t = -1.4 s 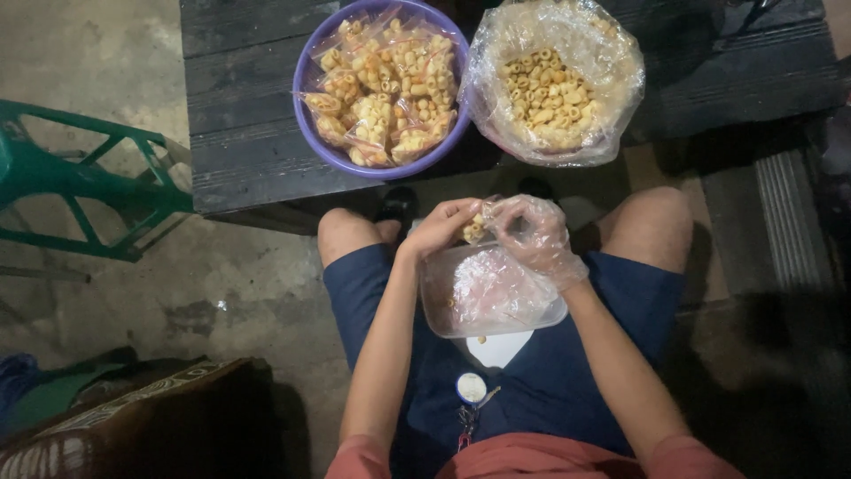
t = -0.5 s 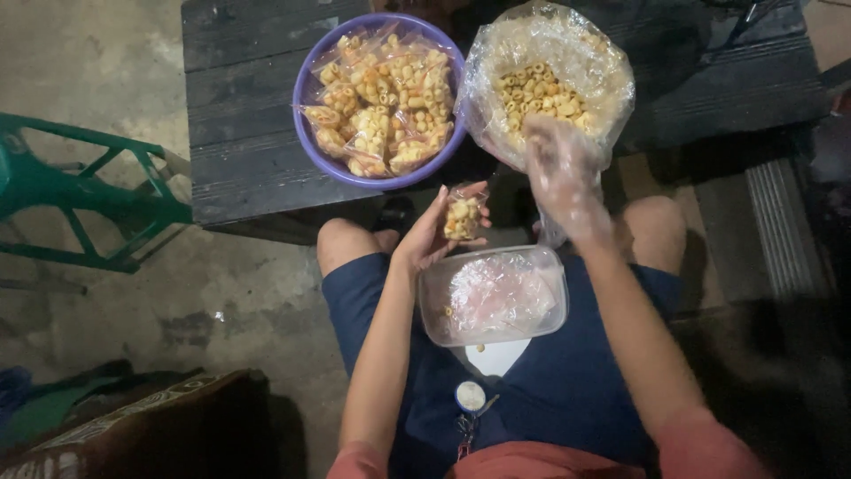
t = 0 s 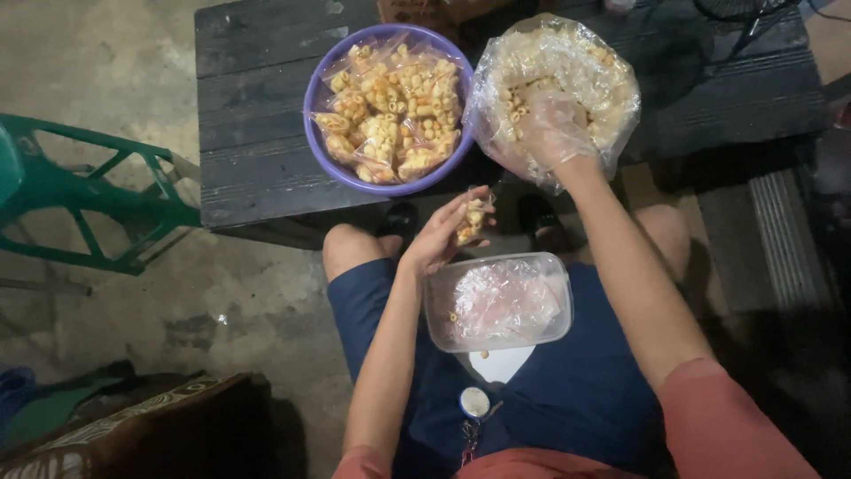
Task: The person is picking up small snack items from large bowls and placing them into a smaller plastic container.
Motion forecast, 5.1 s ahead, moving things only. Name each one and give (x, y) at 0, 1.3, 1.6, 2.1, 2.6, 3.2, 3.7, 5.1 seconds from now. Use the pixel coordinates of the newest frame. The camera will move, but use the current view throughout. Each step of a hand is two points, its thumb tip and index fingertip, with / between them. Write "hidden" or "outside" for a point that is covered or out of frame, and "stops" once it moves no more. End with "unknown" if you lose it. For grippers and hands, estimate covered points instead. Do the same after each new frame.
left hand: (467, 205)/(483, 187) (457, 191)/(479, 189) (457, 193)/(478, 188) (463, 197)/(476, 186) (471, 201)/(474, 189) (498, 234)/(491, 203) (499, 235)/(493, 203) (492, 226)/(493, 207)
right hand: (530, 132)/(533, 99) (520, 129)/(522, 123) (521, 130)/(511, 111) (513, 139)/(510, 123) (535, 125)/(541, 124) (507, 225)/(492, 210) (507, 226)/(491, 201) (493, 223)/(495, 219)

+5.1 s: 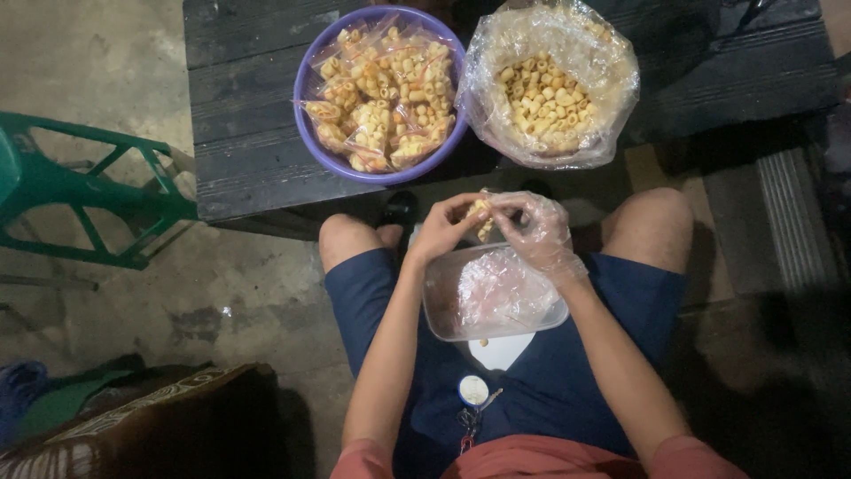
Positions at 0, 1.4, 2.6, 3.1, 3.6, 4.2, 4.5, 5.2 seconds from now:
small clear bag filled with snacks: (481, 217) (474, 214) (404, 171) (396, 139) (367, 155) stops
small clear plastic bag: hidden hidden hidden hidden (481, 258) (480, 275) (485, 286) (481, 302)
left hand: (490, 215)/(491, 196) (479, 206)/(472, 192) (426, 159)/(429, 152) (453, 153)/(441, 142) (489, 291)/(474, 261) (472, 294)/(461, 277) (477, 293)/(473, 280) (477, 295)/(487, 292)
right hand: (490, 212)/(491, 208) (488, 210)/(494, 203) (522, 216)/(511, 222) (516, 257)/(515, 263) (497, 277)/(488, 252) (498, 274)/(490, 256) (487, 291)/(484, 270) (477, 301)/(485, 295)

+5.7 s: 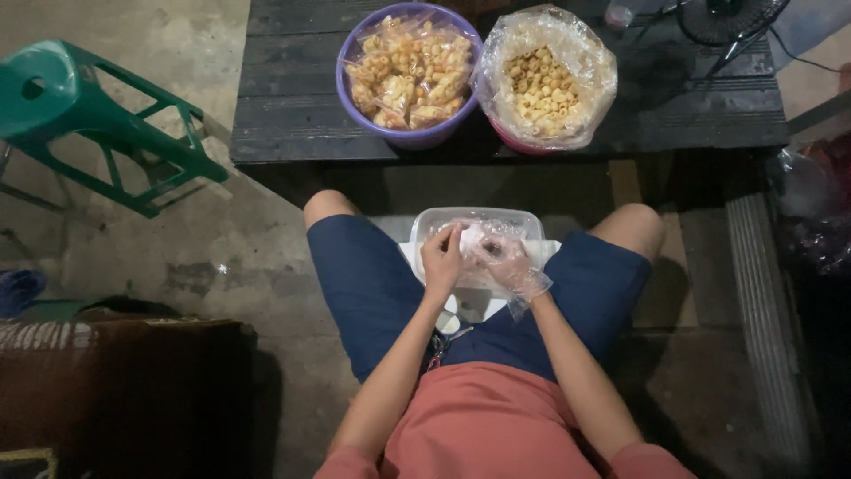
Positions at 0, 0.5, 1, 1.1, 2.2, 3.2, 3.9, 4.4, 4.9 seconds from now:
left hand: (460, 226)/(466, 224) (479, 232)/(481, 230) (483, 232)/(479, 230) (483, 231)/(480, 227) (474, 233)/(472, 229) (475, 234)/(477, 229) (479, 233)/(483, 228) (478, 235)/(479, 226) (471, 233)/(475, 231)
right hand: (469, 250)/(476, 248) (479, 241)/(486, 240) (490, 236)/(493, 226) (487, 231)/(495, 225) (501, 231)/(498, 223) (481, 232)/(484, 230) (479, 246)/(477, 234) (485, 235)/(476, 230) (477, 232)/(475, 200)

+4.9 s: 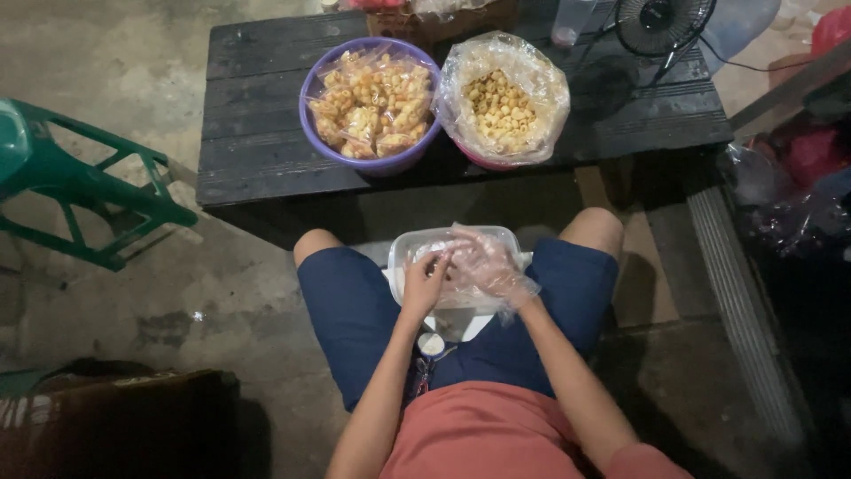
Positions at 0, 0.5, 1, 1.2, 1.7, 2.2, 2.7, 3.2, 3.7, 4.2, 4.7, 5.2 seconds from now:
small clear plastic bag: (451, 261) (454, 234) (456, 261) (454, 261) (446, 261) (433, 257) (449, 251) (453, 256) stops
pinch of yellow snack pieces: hidden hidden hidden hidden hidden hidden (464, 226) (457, 244) (447, 251) (450, 246) (445, 255) (452, 242)
left hand: (447, 256)/(451, 253) (444, 213)/(458, 214) (451, 239)/(461, 243) (443, 239)/(462, 244) (438, 241)/(453, 241) (409, 233)/(435, 232) (458, 253)/(441, 225) (459, 260)/(448, 233) (459, 259)/(448, 235) (452, 253)/(437, 231) (457, 255)/(446, 244) (453, 251)/(443, 240)
right hand: (451, 254)/(446, 224) (474, 147)/(485, 135) (490, 142)/(493, 133) (490, 133)/(490, 127) (487, 122)/(497, 118) (493, 125)/(497, 119) (464, 223)/(466, 210) (461, 252)/(455, 231) (454, 248)/(458, 242) (465, 248)/(470, 245) (457, 252)/(458, 248) (463, 246)/(465, 238)

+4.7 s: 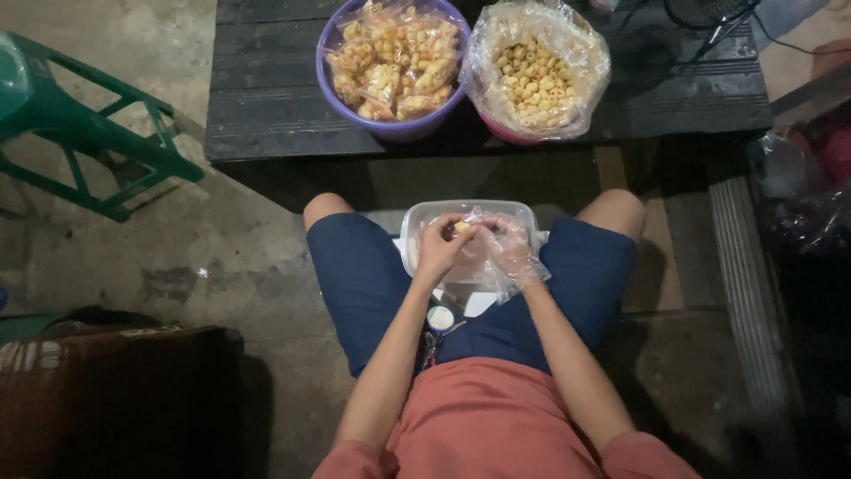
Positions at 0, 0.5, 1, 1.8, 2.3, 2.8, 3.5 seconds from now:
pinch of yellow snack pieces: (463, 228) (471, 215) (466, 222) (467, 223) (460, 222) (464, 256) (452, 246)
left hand: (477, 229)/(466, 216) (473, 224)/(462, 213) (470, 217)/(471, 215) (469, 218)/(469, 216) (475, 223)/(470, 213) (468, 211)/(486, 229) (446, 206)/(480, 211)
right hand: (475, 226)/(476, 221) (481, 220)/(484, 212) (478, 224)/(484, 217) (476, 218)/(483, 215) (483, 214)/(483, 212) (466, 240)/(469, 229) (504, 68)/(542, 55)

